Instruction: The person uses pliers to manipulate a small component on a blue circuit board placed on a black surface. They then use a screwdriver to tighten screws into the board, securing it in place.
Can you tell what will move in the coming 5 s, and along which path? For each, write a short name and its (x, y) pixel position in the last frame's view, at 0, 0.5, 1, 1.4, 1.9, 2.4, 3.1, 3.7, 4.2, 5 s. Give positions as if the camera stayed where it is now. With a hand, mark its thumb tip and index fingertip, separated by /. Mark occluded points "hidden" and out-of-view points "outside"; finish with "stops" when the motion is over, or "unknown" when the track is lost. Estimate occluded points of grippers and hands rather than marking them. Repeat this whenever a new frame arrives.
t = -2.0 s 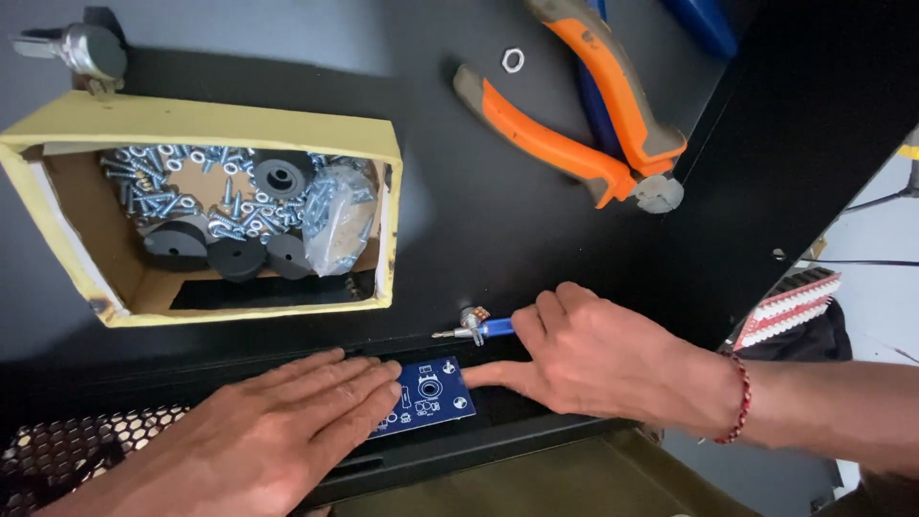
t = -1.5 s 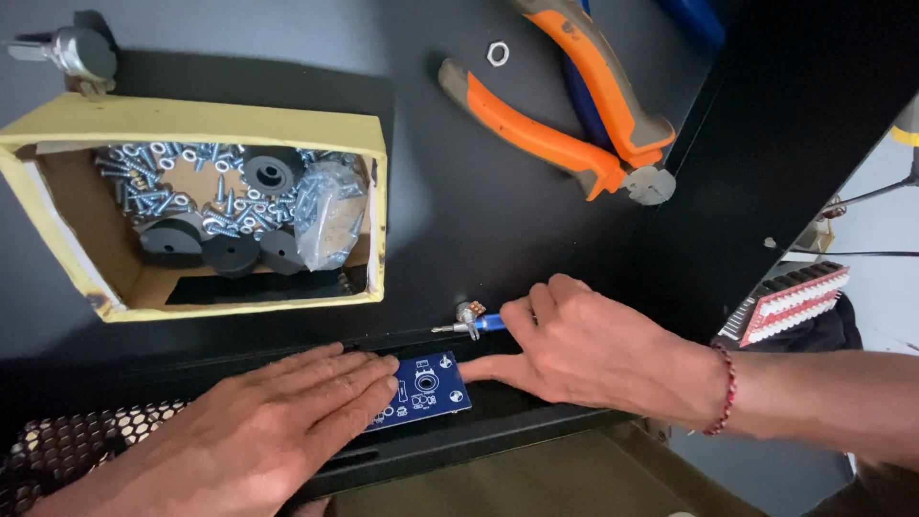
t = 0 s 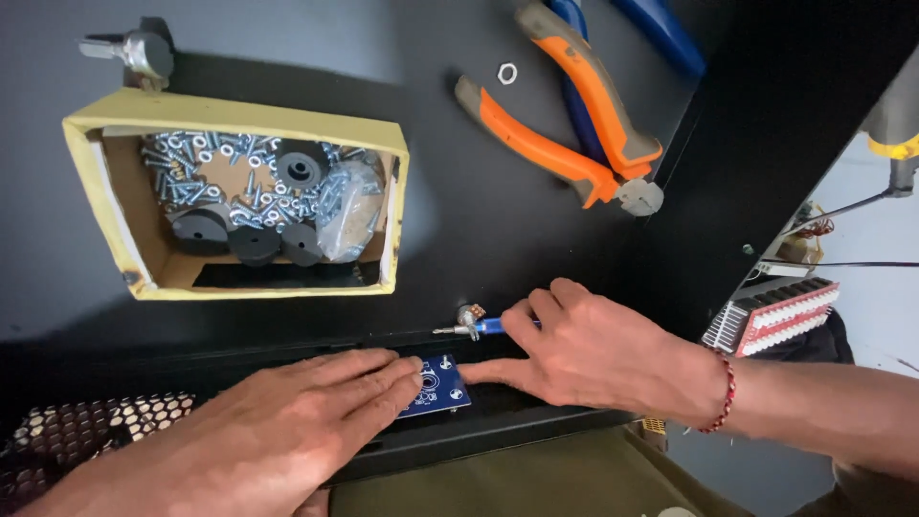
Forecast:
blue circuit board: (431, 385) (362, 400) (348, 363) (348, 344) (352, 344) (345, 344) (386, 333) (265, 324) (398, 335) (419, 338)
yellow cardboard box of screws: (244, 201) (244, 201) (244, 201) (244, 201) (244, 201) (244, 201) (244, 201) (66, 20) (101, 57) (101, 57)
orange-handled pliers: (583, 131) (583, 131) (583, 131) (583, 131) (583, 131) (583, 131) (583, 131) (551, 135) (562, 62) (562, 62)
blue-handled cutters: (617, 36) (617, 36) (617, 36) (617, 36) (617, 36) (617, 36) (617, 36) outside outside outside
black metal chassis: (452, 241) (437, 232) (452, 226) (455, 199) (449, 197) (366, 190) (420, 191) (340, 183) stops
left hand: (331, 479)/(416, 379) (267, 483)/(285, 401) (248, 408)/(255, 369) (239, 399)/(255, 356) (235, 401)/(258, 365) (241, 415)/(239, 357) (281, 456)/(323, 342) (145, 295)/(131, 106) (338, 412)/(374, 340) (375, 450)/(407, 347)
right hand: (494, 364)/(436, 369) (522, 341)/(451, 355) (497, 348)/(450, 344) (485, 320)/(481, 307) (469, 351)/(437, 280) (513, 316)/(454, 309) (480, 336)/(445, 304) (535, 224)/(459, 198) (531, 299)/(528, 302) (468, 320)/(441, 316)

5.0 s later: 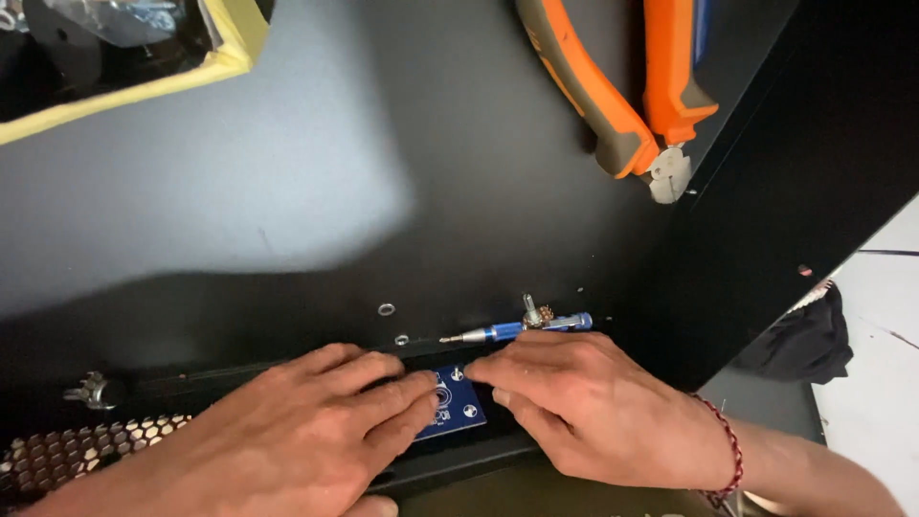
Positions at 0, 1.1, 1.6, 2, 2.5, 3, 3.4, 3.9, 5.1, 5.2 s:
blue circuit board: (448, 402) (389, 390) (342, 363) (347, 358) (356, 389) (363, 396) (363, 395) (334, 405) (249, 414) (252, 415)
left hand: (401, 504)/(431, 398) (319, 451)/(359, 372) (243, 333)/(279, 326) (266, 362)/(282, 328) (221, 461)/(282, 408) (261, 465)/(303, 381) (251, 468)/(293, 382) (255, 463)/(249, 406) (85, 353)/(136, 336) (77, 363)/(137, 340)
right hand: (501, 390)/(471, 380) (518, 378)/(478, 370) (483, 402)/(451, 391) (478, 410)/(445, 383) (481, 383)/(446, 365) (491, 402)/(449, 383) (492, 398)/(449, 380) (372, 405)/(354, 390) (235, 452)/(239, 413) (239, 449)/(242, 413)

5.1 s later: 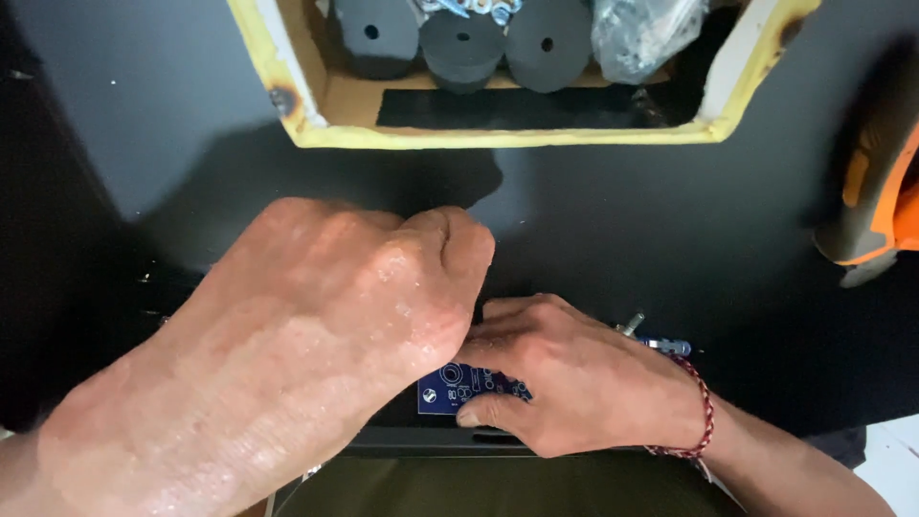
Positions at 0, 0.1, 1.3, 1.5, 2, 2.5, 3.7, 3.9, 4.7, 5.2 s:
blue circuit board: (471, 388) (471, 388) (492, 394) (489, 394) (488, 395) (484, 395) stops
left hand: (339, 290)/(404, 296) (330, 297)/(405, 300) (398, 342)/(433, 346) (396, 342)/(426, 350) (372, 356)/(419, 352) (358, 345)/(410, 352) (345, 375)/(413, 358) (347, 381)/(415, 364) (352, 371)/(414, 362) (352, 379)/(416, 360)
right hand: (454, 417)/(440, 375) (456, 414)/(440, 375) (485, 427)/(544, 420) (487, 429)/(536, 418) (489, 428)/(529, 415) (487, 429)/(526, 415) (488, 435)/(526, 415) (488, 437)/(521, 421) (486, 435)/(499, 403) (485, 432)/(519, 406)

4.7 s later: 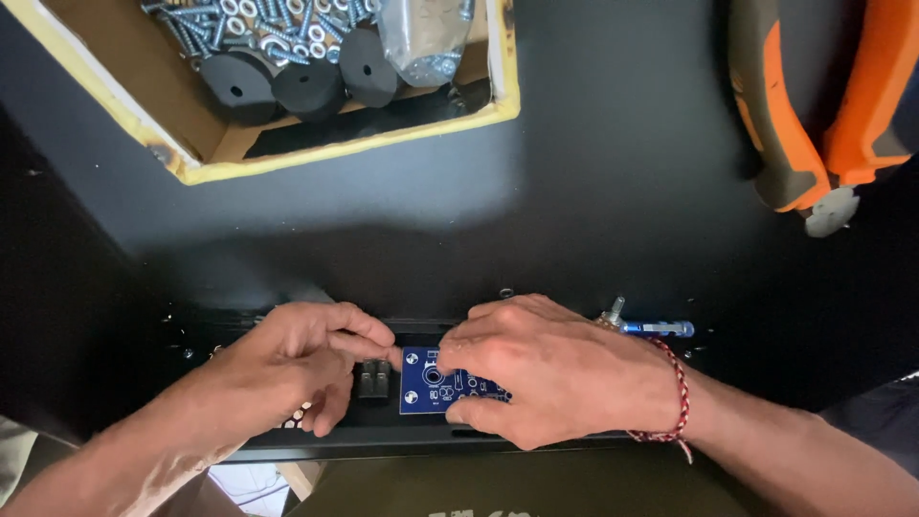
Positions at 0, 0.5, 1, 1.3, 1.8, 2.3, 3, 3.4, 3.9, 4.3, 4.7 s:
blue circuit board: (452, 383) (447, 380) (450, 383) (430, 382) (430, 381) (429, 383) (429, 384) (432, 385) (427, 388) stops
left hand: (332, 367)/(390, 356) (332, 374)/(391, 353) (330, 366)/(390, 350) (330, 362)/(389, 353) (333, 367)/(391, 354) (323, 378)/(389, 356) (331, 376)/(386, 361) (326, 381)/(396, 365) (331, 372)/(386, 357) (369, 371)/(387, 358) (394, 404)/(390, 357)
right hand: (450, 413)/(467, 385) (452, 411)/(482, 384) (451, 414)/(454, 380) (452, 412)/(476, 386) (451, 412)/(469, 378) (453, 413)/(468, 380) (453, 416)/(470, 379) (456, 414)/(467, 381) (449, 420)/(459, 397) (446, 412)/(436, 395) (472, 402)/(456, 402)

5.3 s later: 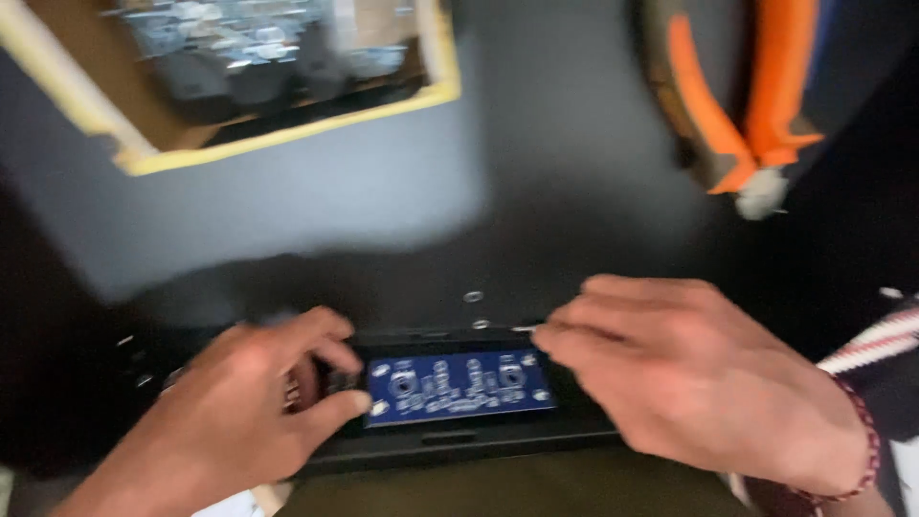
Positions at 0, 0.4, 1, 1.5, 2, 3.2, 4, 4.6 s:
blue circuit board: (458, 386) (528, 380) (526, 369) (524, 367) (519, 370) (508, 379) stops
left hand: (358, 399)/(352, 349) (500, 394)/(505, 339) (520, 406)/(504, 344) (523, 404)/(510, 327) (524, 405)/(507, 330) (517, 407)/(494, 358) (515, 411)/(499, 356) (515, 411)/(491, 359)
right hand: (566, 355)/(548, 344) (622, 377)/(606, 376) (559, 353)/(552, 346) (564, 351)/(561, 350) (598, 346)/(598, 336) (554, 351)/(606, 356) (600, 351)/(615, 357) (583, 373)/(622, 367)

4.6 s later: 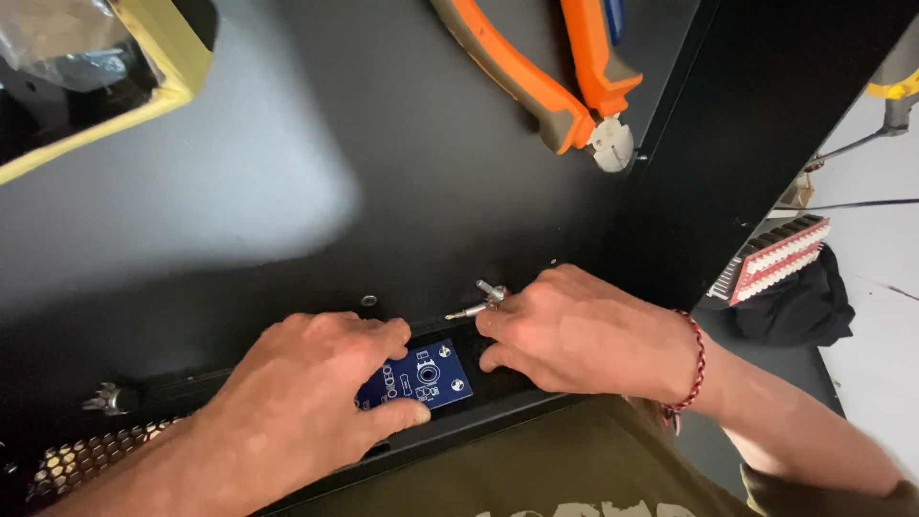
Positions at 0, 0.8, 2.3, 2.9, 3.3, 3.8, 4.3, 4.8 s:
blue circuit board: (409, 379) (341, 368) (350, 378) (351, 379) (335, 379) (331, 382) (341, 384) (360, 378)
left hand: (420, 413)/(388, 365) (277, 486)/(304, 384) (246, 511)/(296, 391) (195, 476)/(287, 376) (161, 446)/(235, 410) (165, 458)/(220, 446) (198, 455)/(268, 408) (235, 462)/(311, 394)
right hand: (482, 358)/(518, 343) (447, 363)/(413, 335) (465, 326)/(427, 311) (467, 327)/(428, 310) (418, 382)/(373, 369) (410, 415)/(352, 402) (433, 426)/(370, 361) (588, 358)/(577, 319)

